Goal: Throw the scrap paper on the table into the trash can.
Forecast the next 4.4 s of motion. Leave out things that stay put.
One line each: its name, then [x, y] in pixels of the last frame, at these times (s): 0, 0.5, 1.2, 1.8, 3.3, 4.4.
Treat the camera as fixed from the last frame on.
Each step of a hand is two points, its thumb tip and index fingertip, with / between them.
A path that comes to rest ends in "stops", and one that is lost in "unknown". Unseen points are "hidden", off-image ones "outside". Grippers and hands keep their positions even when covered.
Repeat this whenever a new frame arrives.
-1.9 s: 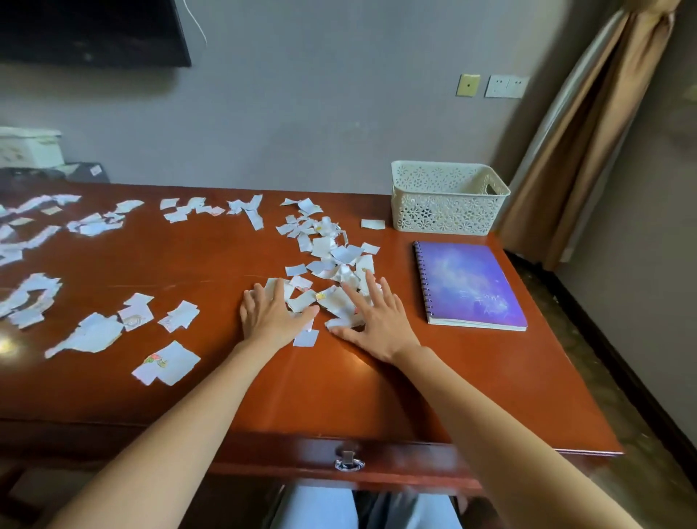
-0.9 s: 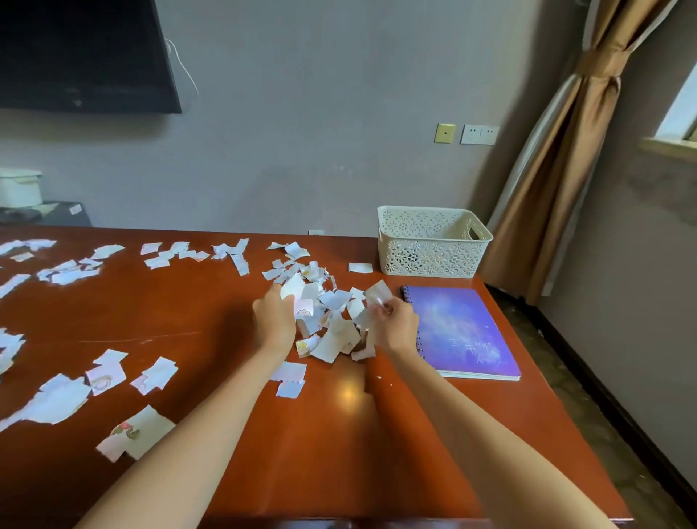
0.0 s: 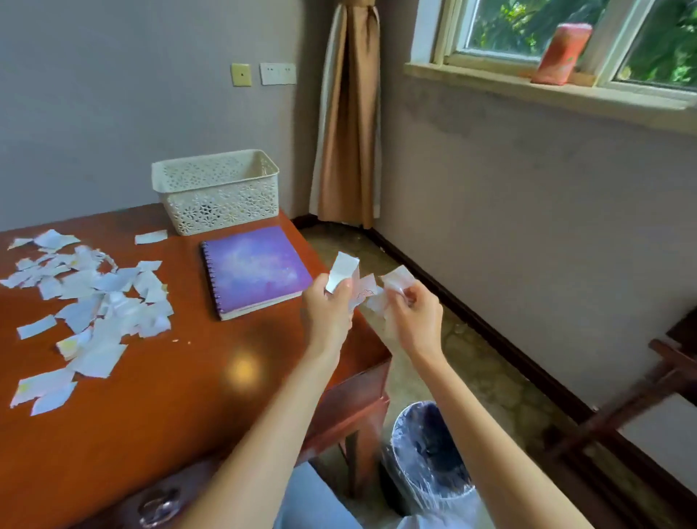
bunch of white paper scraps: [347, 277] [451, 379] [436, 431] [440, 431] hidden hidden
bunch of white paper scraps: [393, 287] [479, 395] [455, 446] [442, 447] hidden hidden
bunch of white paper scraps: hidden hidden hidden hidden [104, 343] [113, 318]
bunch of white paper scraps: hidden hidden hidden hidden [27, 399] [87, 328]
left hand: [345, 281]/[347, 293] [448, 384]/[451, 391] [428, 435]/[427, 432] [426, 416]/[426, 408] [0, 446]/outside [100, 329]/[88, 311]
right hand: [394, 291]/[389, 303] [481, 399]/[485, 409] [457, 451]/[459, 448] [467, 449]/[455, 444] [123, 347]/[139, 314] [117, 341]/[125, 305]

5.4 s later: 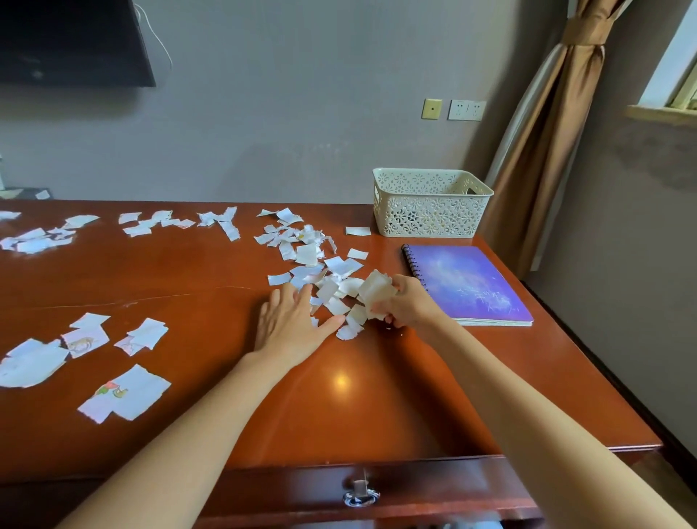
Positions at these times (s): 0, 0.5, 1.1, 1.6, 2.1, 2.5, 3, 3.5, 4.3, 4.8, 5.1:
bunch of white paper scraps: [376, 292] [381, 294] [413, 285] [643, 350] outside outside outside outside hidden hidden hidden
bunch of white paper scraps: [316, 299] [322, 293] [331, 280] [629, 370] outside outside outside outside hidden hidden hidden
left hand: [341, 309]/[311, 278] [330, 296]/[311, 286] [334, 273]/[336, 294] [617, 320]/[612, 335] [690, 525]/[695, 525] outside outside outside [465, 339]/[476, 320] [316, 339]/[289, 293] [315, 305]/[291, 260]
right hand: [376, 308]/[380, 296] [383, 310]/[381, 304] [412, 305]/[405, 294] [638, 372]/[650, 365] outside outside outside outside [568, 378]/[551, 364] [342, 331]/[336, 297] [337, 307]/[344, 263]

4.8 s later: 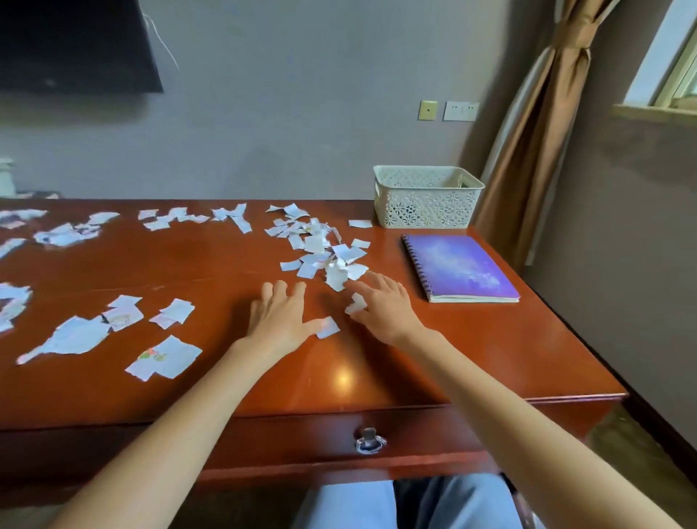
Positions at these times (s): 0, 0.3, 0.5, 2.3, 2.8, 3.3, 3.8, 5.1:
bunch of white paper scraps: [309, 267] [309, 267] [315, 265] hidden [323, 290] [363, 295] [401, 274] [627, 521]
bunch of white paper scraps: [340, 276] [340, 276] [340, 271] [379, 296] [373, 302] [389, 296] [441, 282] outside
left hand: [327, 313]/[302, 275] [324, 286]/[301, 248] [329, 285]/[320, 241] unknown
right hand: [349, 307]/[343, 278] [344, 288]/[349, 250] [336, 290]/[334, 239] [372, 297]/[379, 283] [361, 304]/[377, 284] [383, 295]/[383, 286] [433, 281]/[433, 283] outside

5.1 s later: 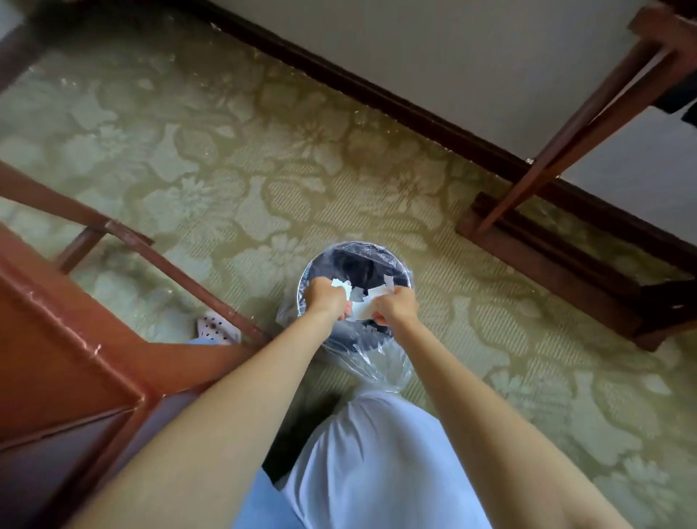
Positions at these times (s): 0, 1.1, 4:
bunch of white paper scraps: [342, 291] [317, 359] hidden
bunch of white paper scraps: [372, 301] [339, 361] hidden
left hand: [337, 294]/[342, 291] [294, 211]/[323, 210] unknown
right hand: [380, 311]/[376, 304] [377, 222]/[364, 222] unknown

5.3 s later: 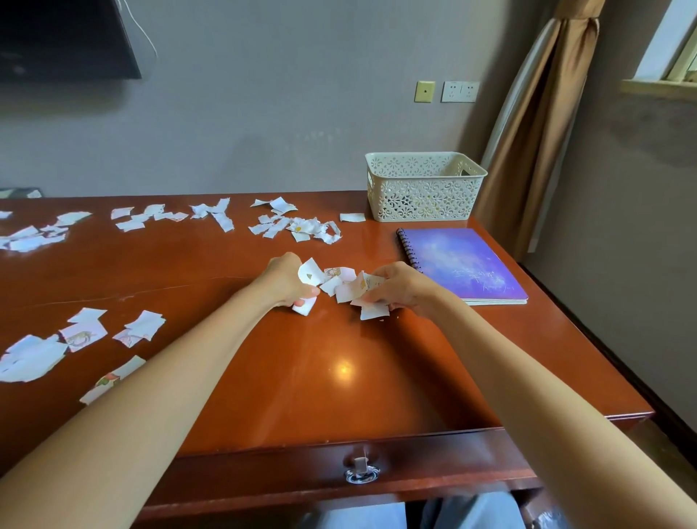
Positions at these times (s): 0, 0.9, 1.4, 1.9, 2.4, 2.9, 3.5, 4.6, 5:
bunch of white paper scraps: [309, 284] [394, 257] [693, 454] outside outside outside outside hidden hidden
bunch of white paper scraps: [370, 297] [455, 280] outside outside outside outside outside hidden hidden
left hand: [324, 290]/[310, 280] [406, 254]/[406, 243] outside outside outside [610, 526]/outside outside [296, 263]/[304, 250] [285, 224]/[287, 206]
right hand: [363, 299]/[361, 292] [455, 277]/[474, 277] outside outside outside outside outside [334, 265]/[333, 255] [326, 221]/[339, 207]

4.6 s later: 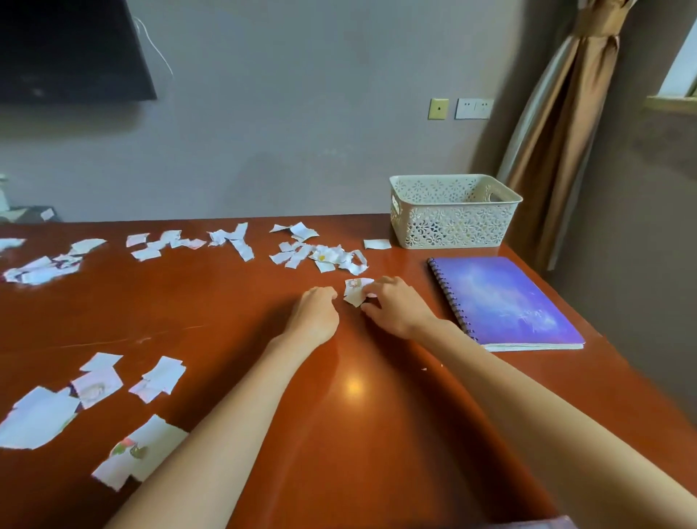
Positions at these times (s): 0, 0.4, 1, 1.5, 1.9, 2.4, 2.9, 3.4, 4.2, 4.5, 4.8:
bunch of white paper scraps: [292, 254] [287, 248] [316, 286] [334, 317] [344, 316] [342, 304] [526, 317] outside outside outside outside
bunch of white paper scraps: [340, 260] [342, 259] [357, 291] [363, 307] [372, 309] [405, 303] [578, 333] outside outside outside outside
left hand: [324, 300]/[331, 284] [308, 254]/[309, 233] [329, 291]/[335, 280] [357, 338]/[330, 283] [346, 316]/[339, 309] [339, 293]/[332, 292] [524, 307]/[521, 331] outside outside outside outside
right hand: [364, 301]/[362, 289] [350, 250]/[363, 234] [362, 284]/[355, 278] [357, 320]/[356, 285] [374, 308]/[375, 298] [397, 296]/[409, 305] [563, 321]/[567, 332] outside outside outside outside

